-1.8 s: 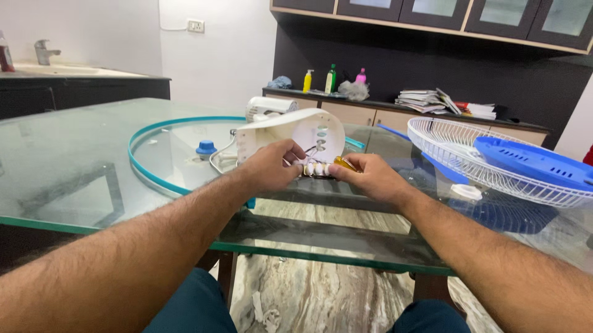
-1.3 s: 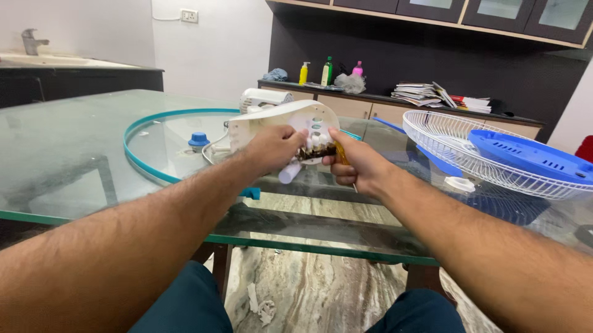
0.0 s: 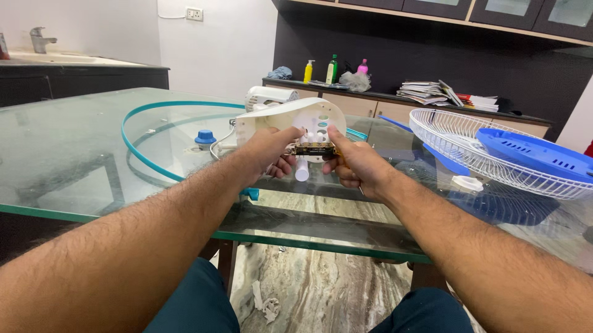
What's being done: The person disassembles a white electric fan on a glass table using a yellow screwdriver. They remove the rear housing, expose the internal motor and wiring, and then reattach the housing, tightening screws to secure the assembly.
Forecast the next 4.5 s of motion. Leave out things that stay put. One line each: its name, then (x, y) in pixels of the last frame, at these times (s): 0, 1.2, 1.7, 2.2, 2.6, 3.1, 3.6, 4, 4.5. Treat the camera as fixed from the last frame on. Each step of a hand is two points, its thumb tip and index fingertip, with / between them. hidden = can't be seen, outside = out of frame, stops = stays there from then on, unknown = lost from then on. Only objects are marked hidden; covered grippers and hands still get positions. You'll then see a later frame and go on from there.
right hand: (334, 126)/(328, 160) (335, 130)/(324, 149) (333, 133)/(329, 149) (333, 135)/(330, 149) (334, 132)/(327, 150) (331, 135)/(332, 148) (332, 133)/(327, 151) stops

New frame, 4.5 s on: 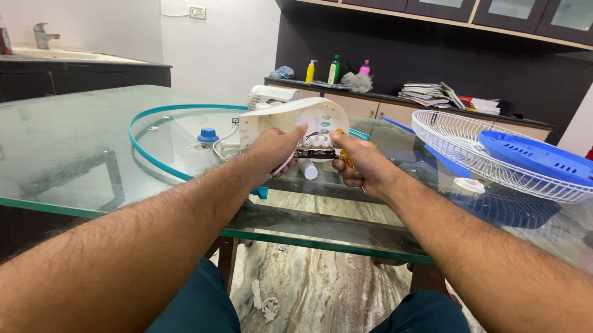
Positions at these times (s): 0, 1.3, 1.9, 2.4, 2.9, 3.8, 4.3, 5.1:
left hand: (305, 126)/(296, 152) (318, 133)/(297, 157) (322, 137)/(298, 158) (314, 124)/(298, 154) (310, 130)/(296, 144) (303, 128)/(296, 147) stops

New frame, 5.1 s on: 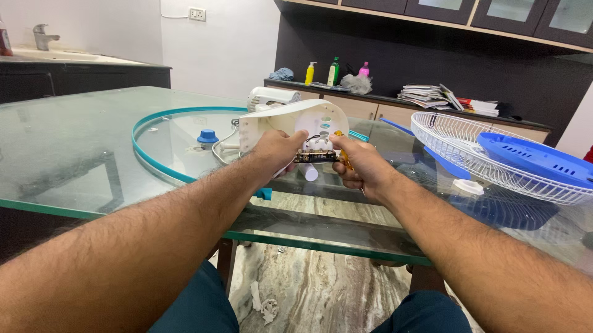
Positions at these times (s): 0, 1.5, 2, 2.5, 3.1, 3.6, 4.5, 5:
left hand: (305, 133)/(299, 153) (312, 126)/(299, 156) (310, 129)/(299, 150) (308, 123)/(298, 155) (312, 136)/(298, 157) (321, 140)/(299, 158) (305, 133)/(295, 144) (299, 126)/(293, 147)

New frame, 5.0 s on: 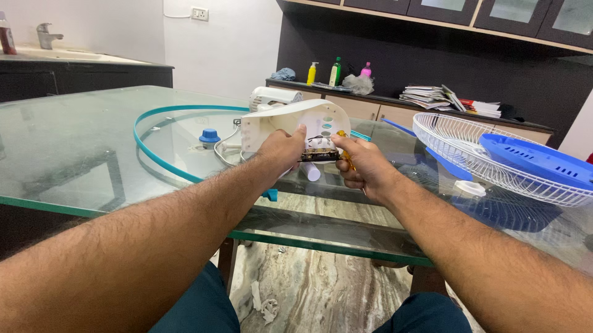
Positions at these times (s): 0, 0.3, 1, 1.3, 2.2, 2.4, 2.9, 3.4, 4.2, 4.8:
white fan body with motor: (296, 117) (296, 117) (296, 117) (296, 117) (293, 125) (295, 122) (311, 125) (308, 126) (265, 120) (262, 117)
yellow screwdriver: (348, 159) (346, 155) (348, 158) (348, 158) (355, 145) (352, 145) (359, 144) (367, 135) (332, 147) (345, 142)
push-button switch assembly: (321, 153) (320, 154) (321, 152) (322, 152) (321, 148) (322, 150) (327, 151) (339, 162) (305, 157) (305, 157)
left hand: (301, 126)/(295, 147) (305, 127)/(295, 147) (308, 124)/(298, 153) (316, 128)/(297, 152) (268, 124)/(259, 114) (272, 116)/(263, 107) (293, 121)/(280, 113) (271, 130)/(276, 111) (217, 119)/(217, 110) (316, 172)/(310, 136)
right hand: (335, 136)/(334, 148) (333, 138)/(332, 147) (338, 131)/(332, 148) (344, 132)/(332, 149) (347, 142)/(342, 147) (344, 145)/(339, 145) (349, 146)/(345, 141) (354, 140)/(351, 138) (326, 157)/(331, 160) (337, 148)/(338, 154)

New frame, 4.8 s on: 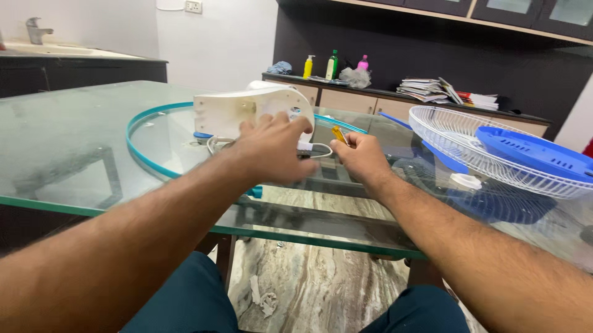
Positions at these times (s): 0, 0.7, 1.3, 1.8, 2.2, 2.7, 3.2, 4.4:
white fan body with motor: (255, 106) (255, 106) (262, 116) (304, 102) (308, 112) (339, 128) (345, 135) (336, 138)
yellow screwdriver: (340, 137) (337, 139) (340, 139) (369, 129) (445, 113) (465, 32) (347, 109) (356, 120)
teal plastic ring: (232, 145) (215, 137) stops
left hand: (311, 167)/(304, 131) (206, 150)/(190, 139) (222, 100)/(223, 90) (265, 79)/(278, 85) (344, 128)/(339, 119) (426, 160)/(415, 123) (282, 113)/(278, 110) (282, 137)/(262, 100)
right hand: (332, 143)/(333, 149) (331, 145)/(332, 154) (332, 144)/(333, 151) (360, 133)/(362, 140) (438, 105)/(428, 114) (464, 19)/(451, 28) (327, 131)/(345, 112) (335, 151)/(350, 126)

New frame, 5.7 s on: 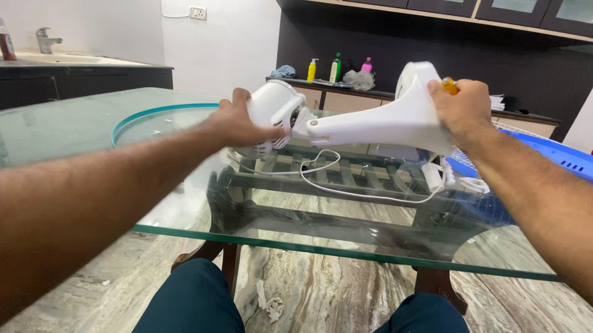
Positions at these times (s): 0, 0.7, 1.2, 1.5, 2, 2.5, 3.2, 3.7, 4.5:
white fan body with motor: (357, 127) (361, 121) (357, 128) (362, 130) (357, 137) (358, 145) (356, 150) (368, 160) (367, 142)
yellow screwdriver: (449, 87) (463, 83) (471, 95) (476, 102) (484, 114) (551, 119) (360, 129) (375, 97) (392, 74)
left hand: (281, 137)/(243, 103) (277, 121)/(246, 88) (270, 116)/(236, 80) (253, 75)/(226, 90) (260, 131)/(242, 96) (250, 126)/(245, 101) (311, 132)/(301, 134) (318, 128)/(310, 127) (326, 150)/(305, 142)
right hand: (431, 85)/(440, 100) (438, 65)/(448, 84) (437, 36)/(443, 67) (443, 44)/(449, 55) (447, 118)/(448, 120) (511, 108)/(506, 114) (345, 134)/(351, 130) (381, 77)/(365, 93) (388, 69)/(389, 69)

